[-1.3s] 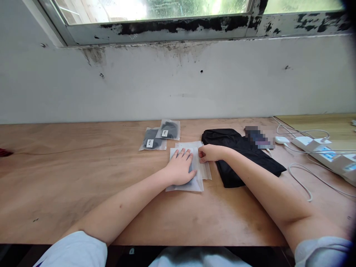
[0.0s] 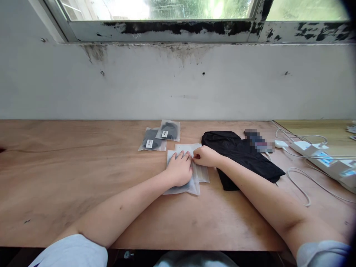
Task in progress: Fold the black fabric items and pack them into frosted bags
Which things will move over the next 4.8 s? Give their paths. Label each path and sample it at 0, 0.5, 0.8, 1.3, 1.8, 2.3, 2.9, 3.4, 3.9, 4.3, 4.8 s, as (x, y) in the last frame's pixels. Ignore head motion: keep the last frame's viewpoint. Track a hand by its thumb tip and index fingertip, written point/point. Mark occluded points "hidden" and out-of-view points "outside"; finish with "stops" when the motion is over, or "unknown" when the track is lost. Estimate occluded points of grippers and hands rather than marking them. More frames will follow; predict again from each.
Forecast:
frosted bag with black fabric: (182, 175) (183, 176) (183, 176) (183, 176) (184, 174) (177, 168) (189, 147) (200, 135) (187, 138) (186, 137) (190, 129)
left hand: (192, 167)/(193, 156) (192, 167)/(192, 156) (193, 167)/(193, 156) (193, 167)/(192, 158) (193, 170)/(185, 155) (179, 158)/(181, 153) (188, 154)/(183, 142) (182, 154)/(183, 149) (175, 150)/(175, 139) (180, 153)/(181, 145) (180, 153)/(181, 147)
right hand: (196, 159)/(198, 161) (198, 177)/(199, 178) (197, 174)/(185, 151) (199, 185)/(184, 153) (194, 154)/(191, 147) (196, 159)/(192, 150) (194, 153)/(195, 156) (209, 133)/(209, 135) (195, 136)/(195, 134) (197, 141)/(195, 138) (202, 140)/(203, 141)

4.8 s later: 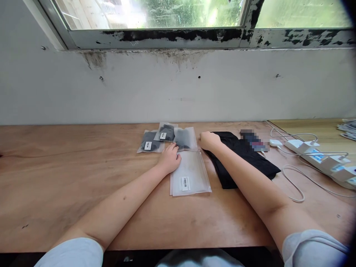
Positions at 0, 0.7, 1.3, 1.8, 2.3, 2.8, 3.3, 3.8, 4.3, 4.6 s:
black fabric item: (237, 156) (228, 160) (202, 163) (202, 161) (198, 164) (191, 162) (186, 159) (180, 166) (180, 160) (181, 161)
left hand: (178, 154)/(179, 148) (181, 154)/(183, 153) (182, 156)/(186, 157) (186, 160)/(183, 142) (177, 169)/(180, 169) (201, 183)/(210, 167) (202, 170)/(199, 173) (172, 173)/(164, 175) (202, 185)/(200, 167) (203, 191)/(204, 170)
right hand: (199, 141)/(200, 141) (204, 143)/(210, 143) (190, 133)/(186, 133) (208, 146)/(207, 134) (206, 144)/(202, 137) (187, 146)/(190, 142) (187, 141)/(191, 136) (190, 138)/(190, 140) (186, 143)/(184, 140) (184, 139)/(188, 142)

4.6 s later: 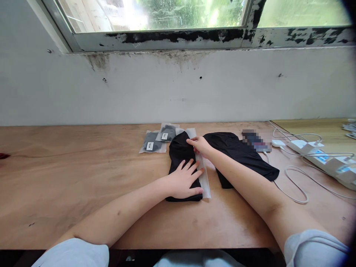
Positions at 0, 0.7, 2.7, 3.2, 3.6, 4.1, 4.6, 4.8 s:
frosted bag with barcode label: (205, 180) (205, 180) (205, 180) (205, 180) (205, 180) (194, 178) (195, 174) (196, 173)
black fabric item: (182, 161) (191, 149) (203, 152) (204, 149) (192, 149) (198, 155) (207, 146) (208, 143)
left hand: (204, 192)/(205, 170) (204, 175)/(202, 157) unknown
right hand: (186, 140)/(190, 142) (204, 130)/(202, 127) (213, 142)/(206, 138) (208, 143)/(208, 141) (193, 161)/(190, 152) (194, 156)/(203, 154) (207, 143)/(205, 141) (209, 139)/(206, 140)

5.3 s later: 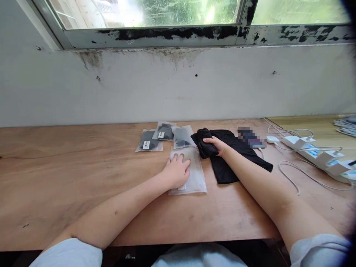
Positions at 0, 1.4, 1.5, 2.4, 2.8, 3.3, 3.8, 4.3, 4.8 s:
frosted bag with barcode label: (189, 172) (180, 171) (181, 171) (179, 168) (179, 168) (179, 169) (179, 169) (178, 172) (176, 173)
black fabric item: (205, 143) (202, 146) (203, 147) (202, 146) (202, 146) (201, 146) (201, 152) (201, 160) (198, 175)
left hand: (188, 168)/(190, 164) (202, 174)/(193, 169) (201, 173)/(193, 169) (202, 176)/(197, 170) (197, 171)/(197, 171) (195, 167)/(192, 172) (189, 164)/(191, 157) (185, 160)/(183, 150) (184, 162)/(186, 153)
right hand: (203, 141)/(200, 138) (200, 144)/(198, 141) (201, 144)/(198, 141) (201, 143)/(198, 141) (201, 143)/(198, 141) (201, 143)/(198, 141) (200, 147)/(196, 145) (196, 158)/(191, 156) (184, 166)/(182, 163)

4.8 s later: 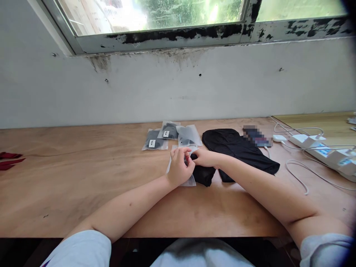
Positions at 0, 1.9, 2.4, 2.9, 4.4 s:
frosted bag with barcode label: (182, 168) (192, 171) (189, 171) (182, 171) (183, 175)
black fabric item: (203, 172) (192, 172) (188, 172) (181, 173) (182, 182)
left hand: (188, 160)/(191, 151) (197, 162)/(195, 148) (198, 163)/(193, 151) (194, 167)/(190, 153) (192, 164)/(191, 154)

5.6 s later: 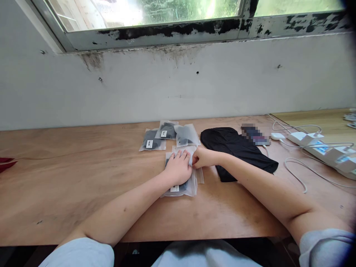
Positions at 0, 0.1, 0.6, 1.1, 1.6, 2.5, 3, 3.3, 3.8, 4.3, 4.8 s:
frosted bag with barcode label: (180, 176) (181, 176) (181, 176) (181, 176) (181, 177) (187, 185) (178, 163) (185, 134) (198, 113) (197, 127) (195, 127)
black fabric item: (180, 184) (181, 184) (181, 185) (181, 185) (182, 184) (183, 181) (175, 161) (185, 134) (198, 113) (195, 127) (194, 127)
left hand: (191, 166)/(190, 154) (190, 165)/(190, 154) (190, 165)/(189, 154) (190, 166)/(189, 154) (192, 166)/(191, 154) (181, 155)/(181, 159) (176, 141)/(172, 146) (170, 141)/(172, 145) (184, 158)/(183, 150) (183, 155)/(179, 145) (181, 155)/(179, 150)
right hand: (196, 167)/(196, 168) (196, 170)/(197, 171) (194, 169)/(188, 157) (195, 185)/(182, 152) (198, 194)/(180, 155) (193, 190)/(181, 156) (190, 176)/(170, 158) (194, 142)/(188, 133) (198, 123)/(199, 113) (194, 134)/(193, 128) (194, 135)/(194, 127)

